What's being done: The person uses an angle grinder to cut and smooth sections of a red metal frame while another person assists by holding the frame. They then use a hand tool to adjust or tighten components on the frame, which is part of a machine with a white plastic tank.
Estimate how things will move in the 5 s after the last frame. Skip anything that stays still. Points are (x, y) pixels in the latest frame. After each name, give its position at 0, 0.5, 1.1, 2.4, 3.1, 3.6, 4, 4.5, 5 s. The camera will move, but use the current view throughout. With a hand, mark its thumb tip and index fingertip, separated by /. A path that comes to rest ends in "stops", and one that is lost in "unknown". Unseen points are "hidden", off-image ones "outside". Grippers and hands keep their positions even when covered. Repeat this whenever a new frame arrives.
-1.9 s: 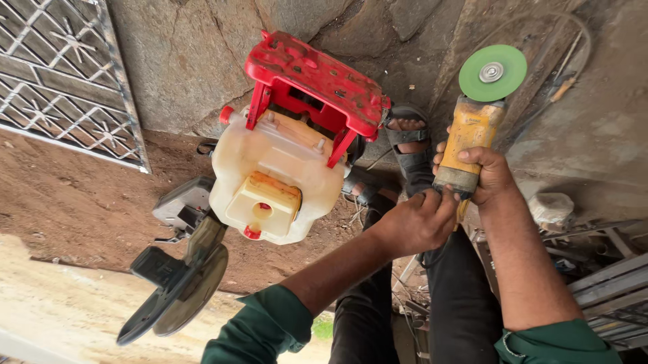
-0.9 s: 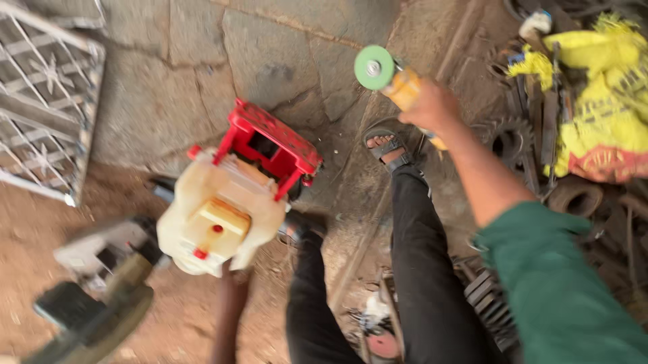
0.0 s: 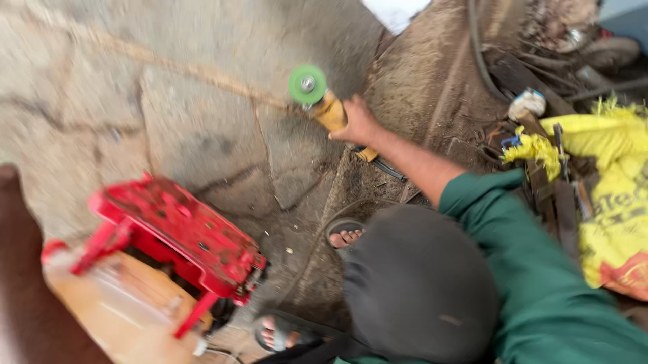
yellow angle grinder with green disc: (327, 110) (349, 141) stops
white tank sprayer with red frame: (147, 278) (147, 278) (147, 278) (130, 304) (133, 311) (164, 305) (176, 283) (211, 266) (199, 277)
thin rusty metal rod: hidden hidden hidden (223, 243) (277, 190) (304, 156) (328, 125) (350, 82) (338, 81)
left hand: (19, 182)/(20, 183) (69, 255)/(59, 257) (74, 285)/(53, 286) (128, 222)/(86, 234) (137, 225)/(102, 233) (168, 269)/(145, 258) (213, 282)/(207, 280) (258, 217)/(261, 214) (247, 226)/(250, 220)
right hand: (333, 140)/(342, 112) (494, 90)/(499, 86) (494, 117)/(511, 103) (222, 245)/(219, 240) (272, 195)/(261, 189) (307, 176)/(307, 160) (310, 153)/(309, 137) (337, 137)/(336, 120) (333, 142)/(329, 125)

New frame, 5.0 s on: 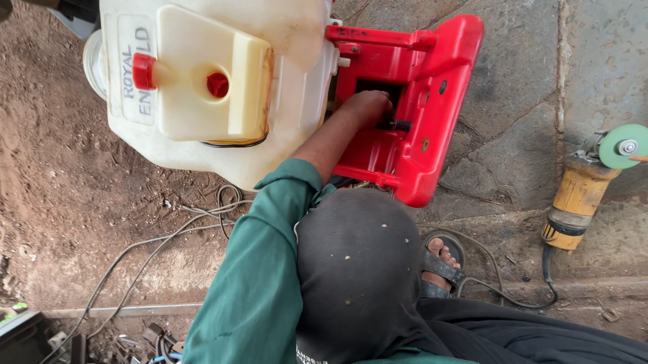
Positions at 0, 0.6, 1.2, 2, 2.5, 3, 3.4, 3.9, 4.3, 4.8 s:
yellow angle grinder with green disc: (582, 189) (582, 189) (582, 189) (582, 189) (554, 165) (506, 189) (539, 210) (547, 188) (511, 181) (508, 185)
white tank sprayer with red frame: (294, 86) (345, 119) (322, 94) (262, 80) (228, 74) (225, 109) (232, 77) stops
thin rusty metal rod: (639, 159) (461, 158) (368, 144) (457, 145) (499, 145) stops
left hand: (381, 115)/(386, 114) (433, 14)/outside (405, 207)/(391, 186) (399, 203)/(378, 187) (413, 213)/(381, 173) (397, 200)/(370, 189) (447, 261)/(445, 221) (459, 239)/(454, 210) (437, 240)/(429, 204) (422, 231)/(395, 201)
right hand: (574, 182)/(585, 169) (506, 181)/(508, 161) (420, 167)/(413, 163) (430, 149)/(426, 148) (509, 189)/(539, 190) (469, 202)/(474, 187) (507, 212)/(482, 196) (503, 195)/(489, 168) (465, 186)/(464, 163) (454, 189)/(460, 160)

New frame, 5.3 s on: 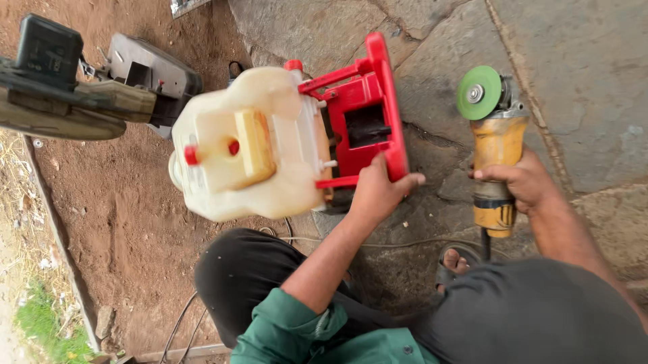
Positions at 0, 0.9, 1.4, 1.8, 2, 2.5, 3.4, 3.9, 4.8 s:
yellow angle grinder with green disc: (497, 147) (486, 96) (466, 101) (462, 102) (461, 104) (457, 91) (466, 89) (458, 92) (456, 90)
white tank sprayer with red frame: (289, 140) (304, 146) (305, 155) (308, 156) (309, 158) (312, 158) (306, 154) stops
left hand: (418, 179)/(387, 167) (300, 107)/(287, 70) (296, 108)/(285, 76) (295, 110)/(283, 80) (295, 112)/(283, 82) (297, 112)/(284, 83) (293, 102)/(278, 74) (292, 105)/(277, 78) (292, 109)/(278, 82)
right hand: (481, 173)/(478, 153) (464, 145)/(472, 115) (452, 148)/(466, 114) (450, 148)/(463, 119) (449, 149)/(463, 119) (443, 136)/(456, 110) (448, 142)/(464, 117) (443, 144)/(458, 118) (440, 142)/(455, 119)

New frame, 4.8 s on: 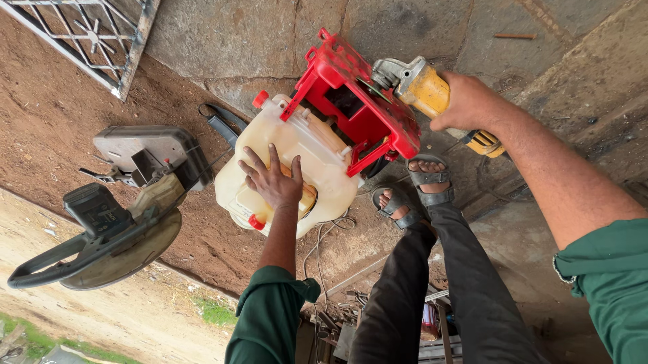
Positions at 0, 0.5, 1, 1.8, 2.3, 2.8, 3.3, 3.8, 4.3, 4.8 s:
yellow angle grinder with green disc: (428, 94) (421, 91) (440, 92) (425, 98) (430, 105) (424, 100) (422, 97) (445, 102) (425, 96) (419, 94)
right hand: (435, 129)/(436, 91) (428, 126)/(429, 86) (443, 128)/(444, 91) (431, 130)/(433, 93) (433, 139)/(436, 101) (427, 135)/(433, 98) (427, 132)/(432, 92) (449, 137)/(451, 101) (433, 132)/(434, 95) (424, 127)/(426, 91)

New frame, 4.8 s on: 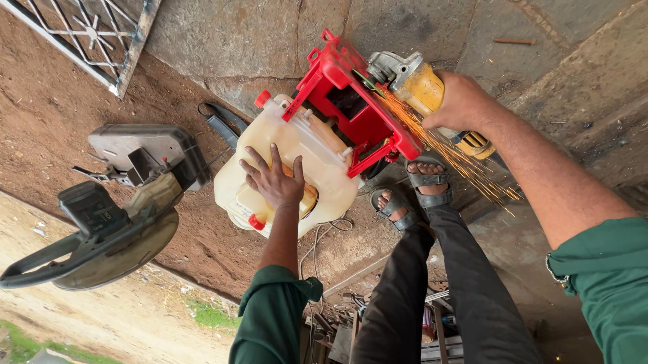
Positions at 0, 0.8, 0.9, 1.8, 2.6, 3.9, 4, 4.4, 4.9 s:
yellow angle grinder with green disc: (422, 92) (423, 93) (423, 93) (450, 97) (428, 95) (432, 93) (436, 96) (470, 107) (508, 144)
left hand: (300, 157)/(273, 144) (301, 158)/(273, 144) (300, 159)/(273, 145) (299, 159)/(272, 145) (300, 160)/(273, 146) (304, 160)/(277, 146) (305, 159)/(277, 144) (301, 158)/(274, 141) (411, 207)/(393, 180)
right hand: (427, 125)/(430, 89) (426, 127)/(431, 90) (426, 127)/(430, 89) (451, 132)/(455, 94) (431, 131)/(435, 93) (436, 128)/(440, 90) (442, 132)/(446, 96) (466, 143)/(473, 105) (495, 171)/(484, 149)

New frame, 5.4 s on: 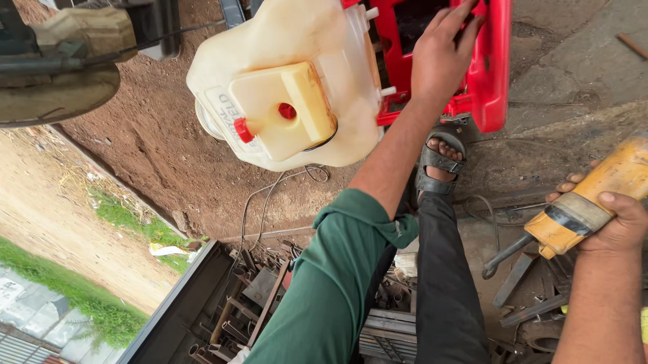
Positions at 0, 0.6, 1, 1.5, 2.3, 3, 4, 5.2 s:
yellow angle grinder with green disc: (607, 188) (595, 194) (602, 169) (558, 64) (594, 53) (609, 47) (614, 27) (612, 29)
white tank sprayer with red frame: (344, 71) (344, 71) (340, 53) (338, 52) (333, 57) (310, 43) (316, 29) (317, 30)
left hand: (475, 22)/(468, 1) (451, 15)/(459, 1) (345, 77)/(323, 54) (322, 84)/(288, 48) (325, 101)/(291, 65) (286, 140)/(233, 111) (270, 129)/(240, 114) (272, 127)/(244, 111)
right hand: (600, 203)/(593, 177) (581, 208)/(578, 181) (566, 191)/(576, 162) (536, 107)/(570, 52) (563, 105)/(596, 42) (581, 92)/(617, 27) (584, 81)/(627, 10) (581, 77)/(621, 11)

